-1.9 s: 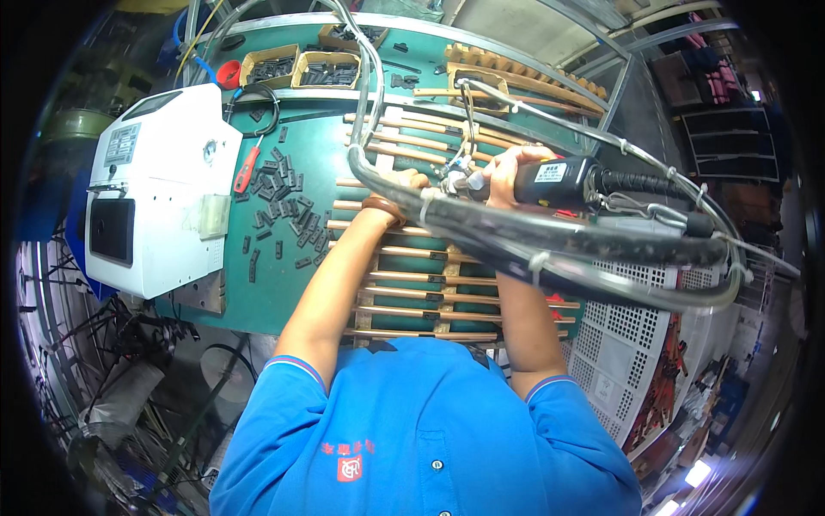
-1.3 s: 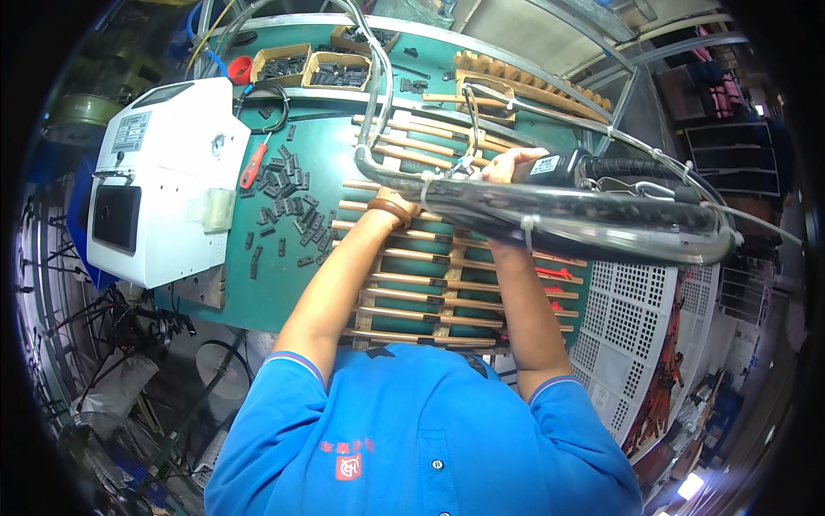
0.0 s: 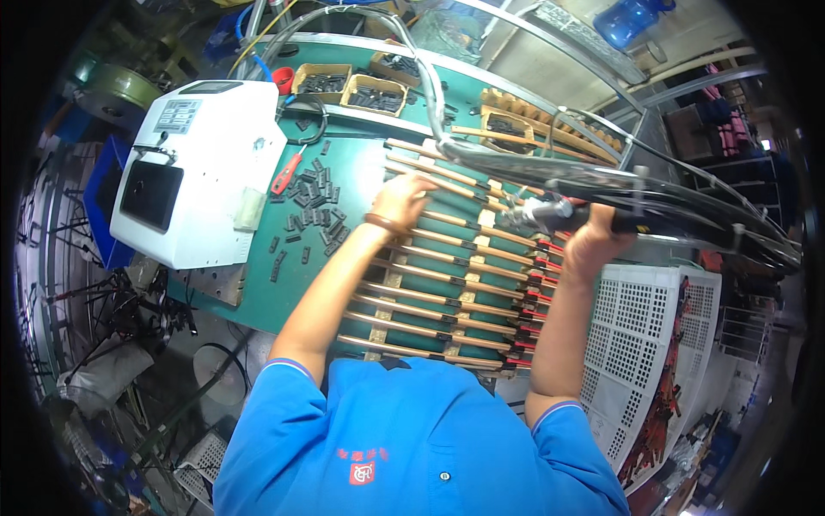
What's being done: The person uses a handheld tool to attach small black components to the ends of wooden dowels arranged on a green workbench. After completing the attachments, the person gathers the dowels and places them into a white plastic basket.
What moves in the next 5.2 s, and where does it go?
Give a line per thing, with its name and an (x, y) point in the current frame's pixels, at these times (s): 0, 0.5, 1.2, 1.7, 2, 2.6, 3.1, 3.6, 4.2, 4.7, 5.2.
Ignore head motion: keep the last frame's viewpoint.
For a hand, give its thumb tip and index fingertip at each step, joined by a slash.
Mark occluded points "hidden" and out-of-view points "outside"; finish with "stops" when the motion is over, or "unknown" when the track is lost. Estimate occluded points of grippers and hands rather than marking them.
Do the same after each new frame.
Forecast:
black electric screwdriver with hoses: (586, 217) (586, 174) (568, 176) (556, 177) (541, 187) (530, 159) (584, 149) (567, 144) (540, 133) (544, 145) (579, 142)
left hand: (424, 195)/(425, 186) (465, 214)/(463, 203) (472, 205)/(468, 202) (459, 199)/(456, 192) (448, 196)/(452, 189) (448, 190)/(450, 185) (465, 186)/(471, 176) (455, 189)/(463, 179) (444, 187)/(446, 175) (459, 181)/(459, 172) (458, 176)/(461, 165)
right hand: (595, 196)/(616, 181) (565, 158)/(583, 148) (546, 155)/(564, 149) (535, 157)/(551, 149) (531, 166)/(539, 160) (514, 144)/(529, 139) (570, 130)/(584, 121) (549, 137)/(557, 128) (524, 132)/(540, 126) (532, 148)/(526, 136) (561, 121)/(577, 115)

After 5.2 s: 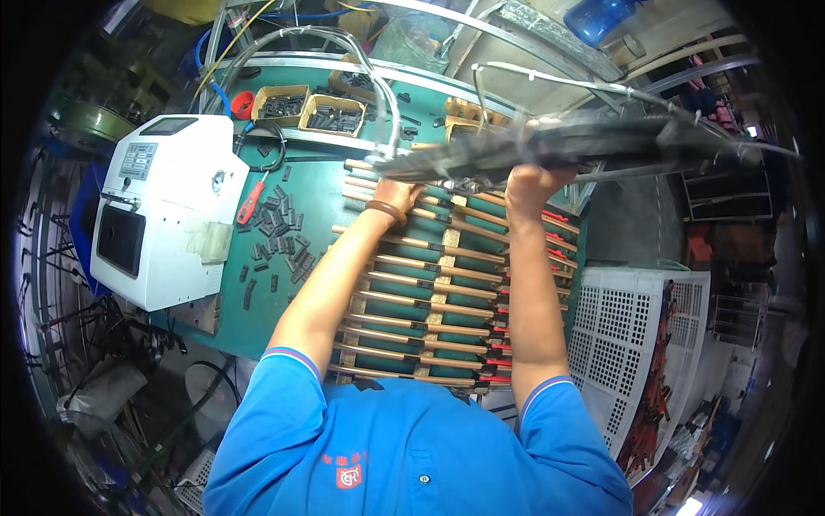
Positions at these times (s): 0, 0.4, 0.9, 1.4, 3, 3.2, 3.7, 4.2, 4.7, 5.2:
black electric screwdriver with hoses: (539, 155) (540, 133) (528, 138) (521, 132) (491, 112) (503, 112) (489, 118) (546, 124) (588, 109) (571, 59)
right hand: (517, 133)/(536, 124) (513, 125)/(526, 121) (522, 140)/(514, 122) (526, 136)/(512, 115) (466, 129)/(477, 113) (468, 116)/(482, 107) (454, 123)/(468, 116) (525, 112)/(538, 101) (562, 88)/(573, 85) (543, 54)/(553, 57)

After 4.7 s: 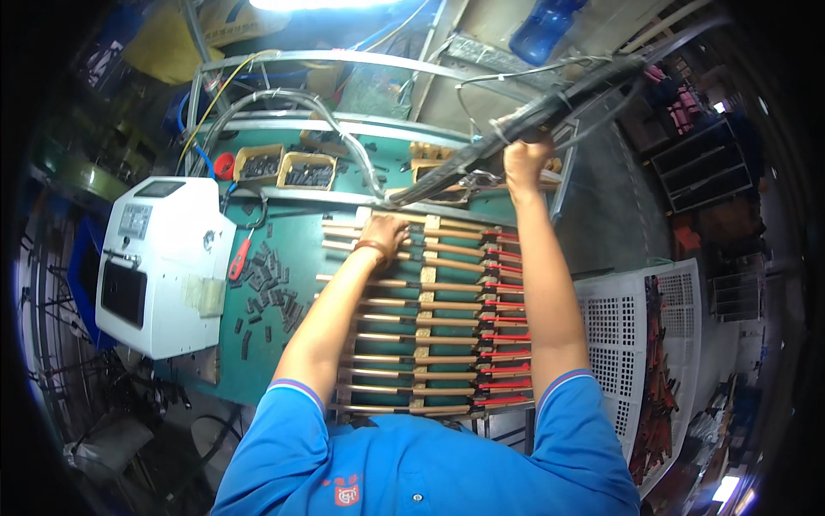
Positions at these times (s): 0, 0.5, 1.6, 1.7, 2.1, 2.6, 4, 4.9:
black electric screwdriver with hoses: (526, 135) (517, 87) (498, 140) stops
bunch of dowels with black and red fittings: (427, 306) (427, 306) (427, 306) (427, 306) (424, 325) (426, 330) (440, 329) (442, 326)
left hand: (405, 233)/(404, 226) (404, 236)/(404, 227) (433, 426)/(437, 419) (439, 427)/(437, 417) (436, 393)/(439, 385) (438, 374)/(440, 371) (445, 354)/(437, 350) (456, 340)/(457, 339)
right hand: (507, 118)/(517, 113) (492, 87)/(502, 88) (461, 274)/(461, 235) (458, 266)/(452, 226) (461, 248)/(443, 229) (455, 255)/(438, 235) (455, 304)/(455, 286) (457, 319)/(453, 312)

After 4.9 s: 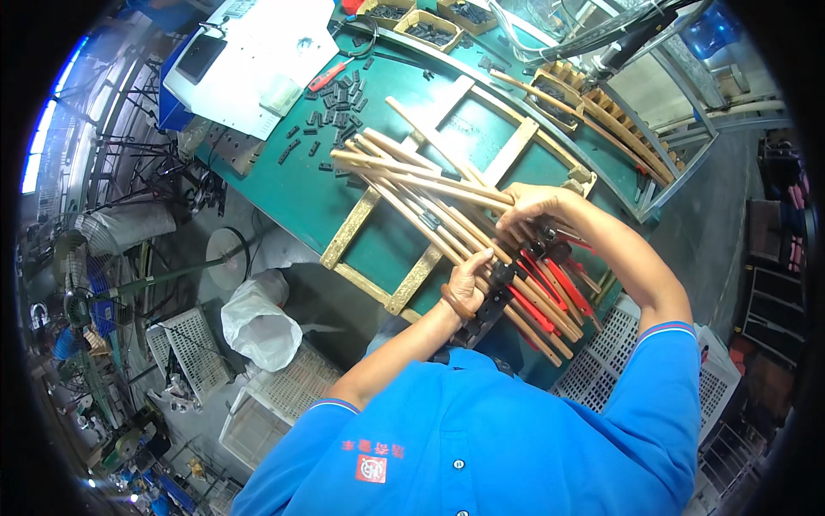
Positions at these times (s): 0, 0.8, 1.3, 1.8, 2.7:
bunch of dowels with black and red fittings: (483, 232) (623, 328) (688, 508) (650, 429) hidden
left hand: (488, 253)/(490, 253) (614, 341)/(623, 302) (702, 499)/(705, 492) (659, 424)/(661, 413) (640, 475)/(656, 475)
right hand: (501, 230)/(503, 224) (644, 352)/(664, 326) (697, 509)/(700, 502) (650, 450)/(651, 449) (454, 495)/(460, 496)

